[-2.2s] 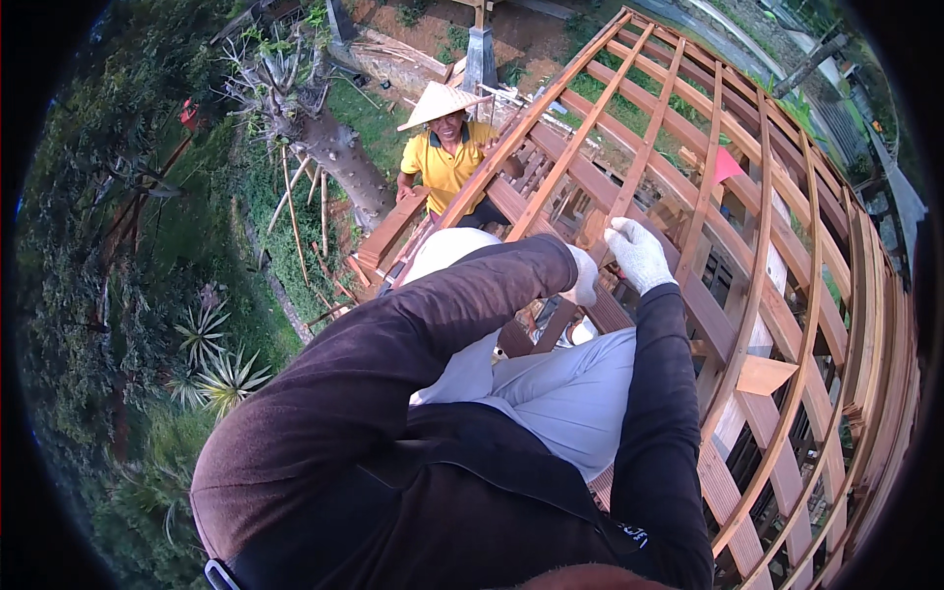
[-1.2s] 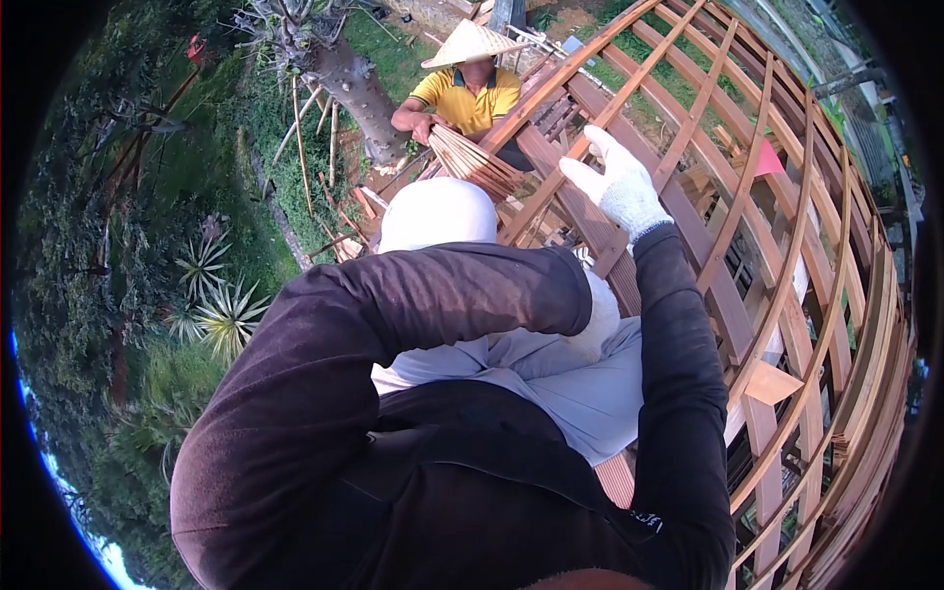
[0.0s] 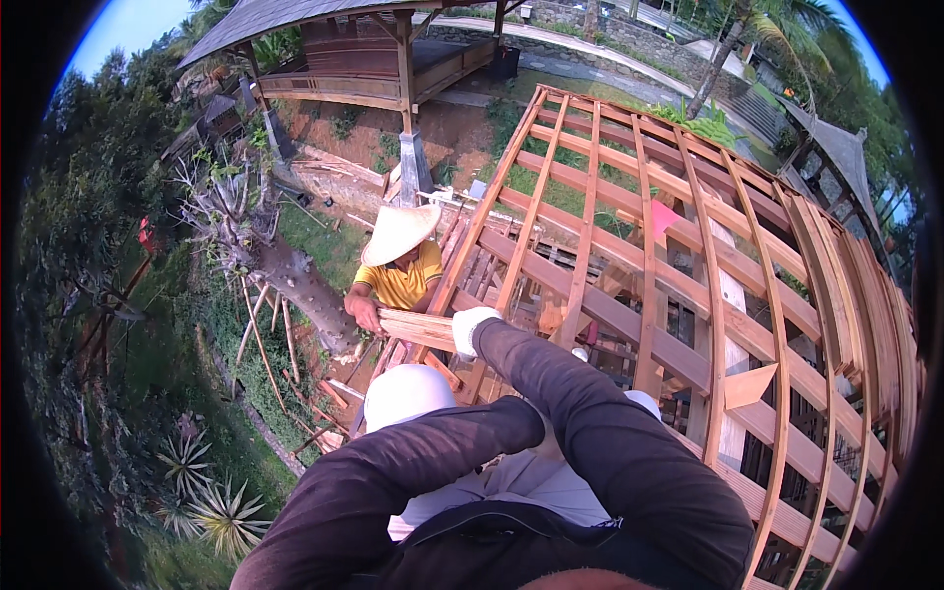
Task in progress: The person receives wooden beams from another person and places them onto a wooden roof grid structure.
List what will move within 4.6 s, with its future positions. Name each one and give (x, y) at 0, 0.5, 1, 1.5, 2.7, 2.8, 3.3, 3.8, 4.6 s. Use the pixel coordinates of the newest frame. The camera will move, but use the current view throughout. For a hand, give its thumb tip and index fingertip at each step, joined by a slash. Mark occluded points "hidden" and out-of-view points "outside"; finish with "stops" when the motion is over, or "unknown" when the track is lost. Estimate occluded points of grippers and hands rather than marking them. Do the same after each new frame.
bundle of wooden planks: (435, 332) (500, 358) (508, 359) (510, 360) (512, 362) (512, 364) (541, 367) (525, 365) (529, 366)
left hand: (551, 455)/(545, 445) (561, 379)/(551, 369) (541, 385)/(543, 349) (543, 389)/(542, 350) (540, 385)/(541, 352) (540, 388)/(540, 350) (561, 393)/(559, 354) (561, 393)/(555, 352) (537, 390)/(534, 349)
right hand: (473, 354)/(470, 336) (589, 388)/(582, 356) (591, 391)/(586, 362) (568, 398)/(572, 358) (569, 393)/(570, 361) (570, 393)/(568, 361) (588, 395)/(587, 366) (575, 398)/(577, 362) (576, 397)/(578, 362)

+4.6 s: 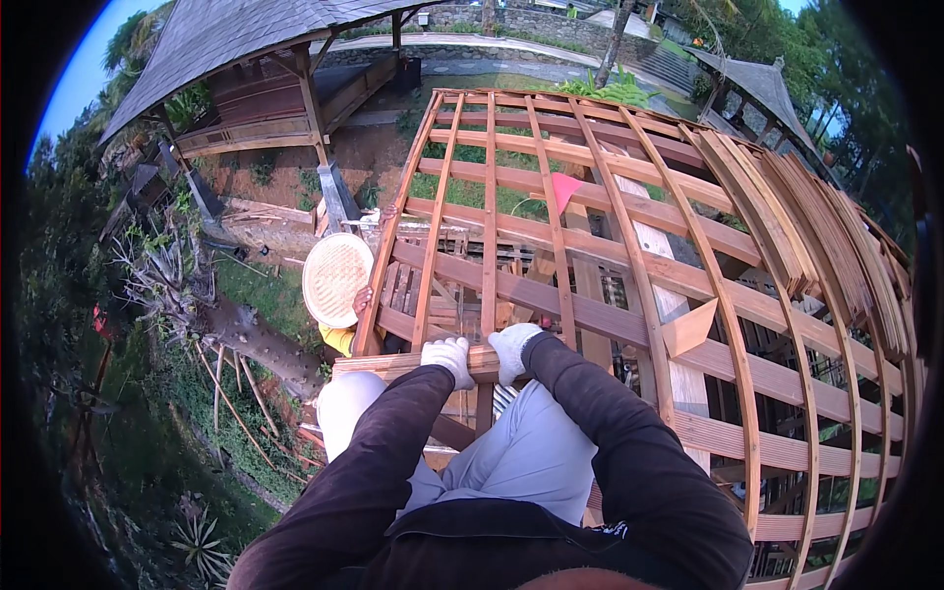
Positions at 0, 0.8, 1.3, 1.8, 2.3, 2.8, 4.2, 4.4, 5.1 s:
bundle of wooden planks: (435, 364) (435, 365) (443, 363) (441, 362) (441, 363) (441, 363) (545, 324) (620, 331) (701, 326)
left hand: (471, 385)/(460, 347) (474, 386)/(460, 347) (475, 386)/(460, 347) (474, 385)/(459, 346) (475, 386)/(460, 346) (475, 385)/(460, 347) (518, 336)/(516, 297) (560, 334)/(583, 293) (635, 334)/(649, 336)
right hand: (509, 384)/(503, 349) (491, 387)/(493, 342) (494, 386)/(484, 350) (494, 385)/(483, 349) (493, 386)/(484, 351) (493, 386)/(484, 350) (538, 335)/(532, 310) (583, 346)/(594, 308) (619, 467)/(649, 428)

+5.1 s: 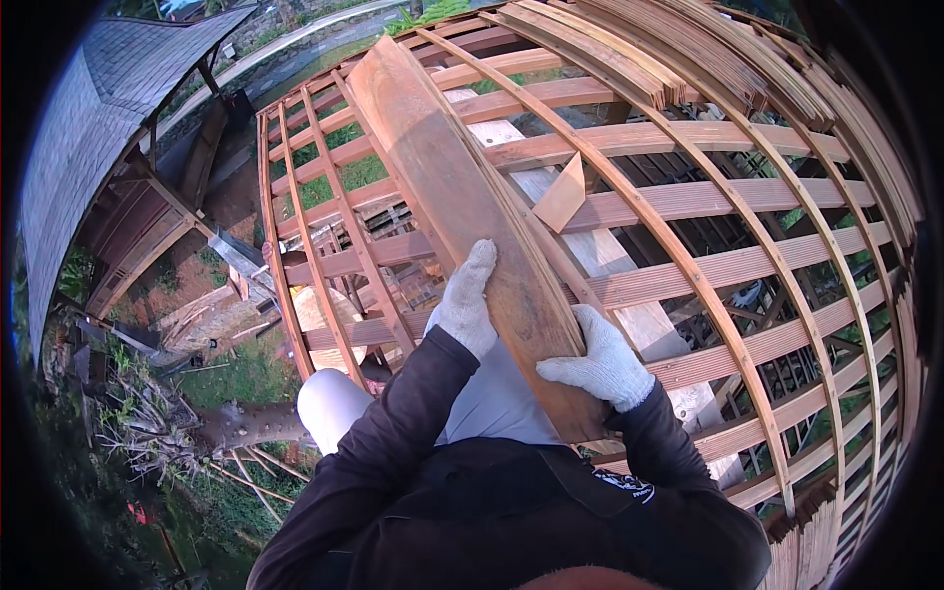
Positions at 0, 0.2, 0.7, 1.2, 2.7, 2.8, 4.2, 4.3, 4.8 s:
bundle of wooden planks: (469, 221) (487, 234) (633, 135) (636, 10) (587, 36) stops
bundle of wooden planks: hidden hidden hidden (292, 327) (292, 327) (292, 327) (286, 381) (287, 378) (298, 379)
left hand: (478, 242)/(504, 232) (497, 256)/(519, 248) (604, 281)/(599, 250) (607, 344)/(608, 291) (608, 338)/(614, 285) (606, 334)/(611, 282) (452, 372)/(456, 352) (459, 370)/(462, 348) (447, 401)/(449, 381)
right hand: (542, 371)/(562, 315) (544, 359)/(559, 299) (644, 236)/(658, 207) (658, 39)/(672, 18) (522, 118)/(520, 95) (510, 133)/(506, 109) (327, 356)/(314, 341) (332, 355)/(321, 341) (353, 367)/(342, 349)

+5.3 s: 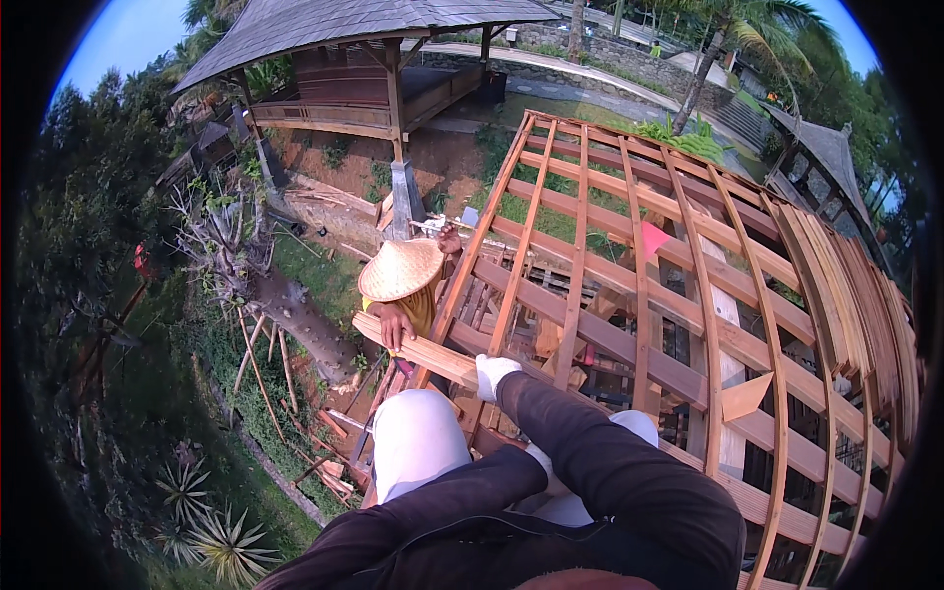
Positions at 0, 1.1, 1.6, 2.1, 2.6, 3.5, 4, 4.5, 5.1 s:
bundle of wooden planks: (437, 357) (522, 391) (520, 390) (520, 392) (533, 389) stops
left hand: (588, 476)/(595, 458) (559, 412)/(550, 376) (558, 411)/(548, 376) (557, 411)/(549, 376) (556, 415)/(544, 373) (552, 408)/(534, 370) (557, 408)/(539, 362) stops
right hand: (486, 385)/(488, 367) (612, 406)/(610, 380) (582, 414)/(579, 387) (581, 415)/(577, 386) (567, 417)/(562, 388) (560, 415)/(554, 390) (564, 414)/(556, 391) (565, 414)/(556, 386) (569, 412)/(562, 385)

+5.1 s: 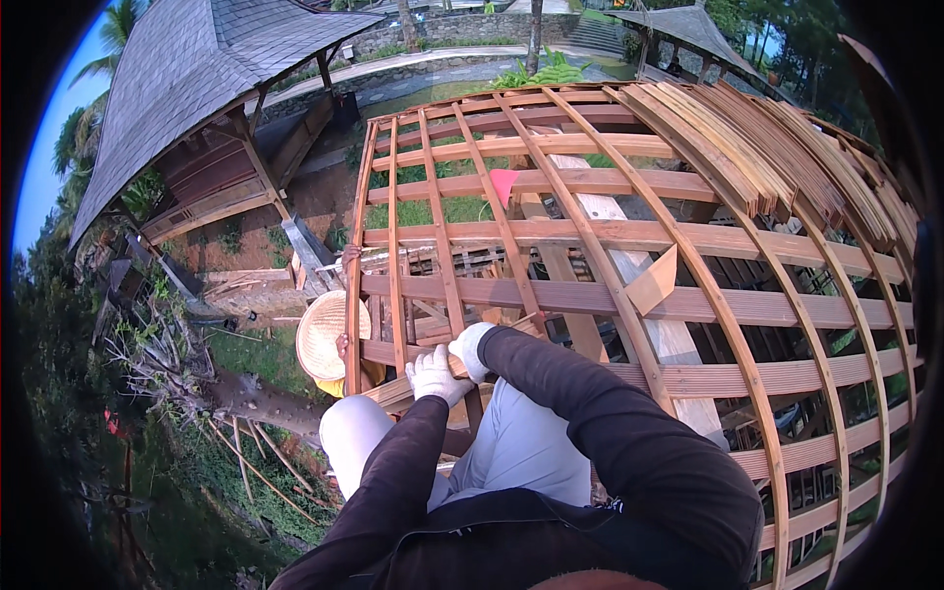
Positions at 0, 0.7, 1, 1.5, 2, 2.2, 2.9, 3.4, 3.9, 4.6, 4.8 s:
bundle of wooden planks: (445, 369) (451, 374) (448, 374) (430, 382) (437, 375) (437, 375) (436, 376) (437, 377) (437, 378) (444, 371) (443, 372)
right hand: (483, 378)/(468, 357) (540, 266)/(526, 275) (520, 287)/(508, 295) (478, 372)/(463, 326) (485, 378)/(474, 353) (485, 379)/(474, 353) (487, 382)/(469, 354) stops

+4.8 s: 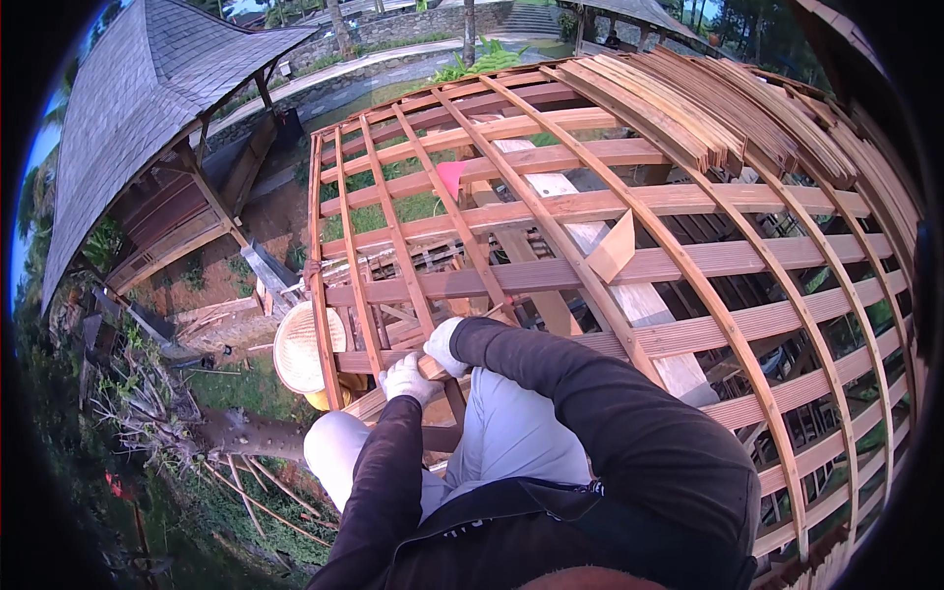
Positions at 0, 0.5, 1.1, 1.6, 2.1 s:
bundle of wooden planks: (420, 369) (421, 352) (491, 100) (574, 128) (559, 113)
left hand: (443, 386)/(408, 348) (442, 365)/(414, 336) (529, 211)/(544, 152) (410, 386)/(394, 367) (418, 386)/(403, 371)
right hand: (460, 369)/(444, 354) (450, 349)/(440, 336) (583, 189)/(598, 148) (601, 149)/(612, 136) (577, 138)/(590, 124)

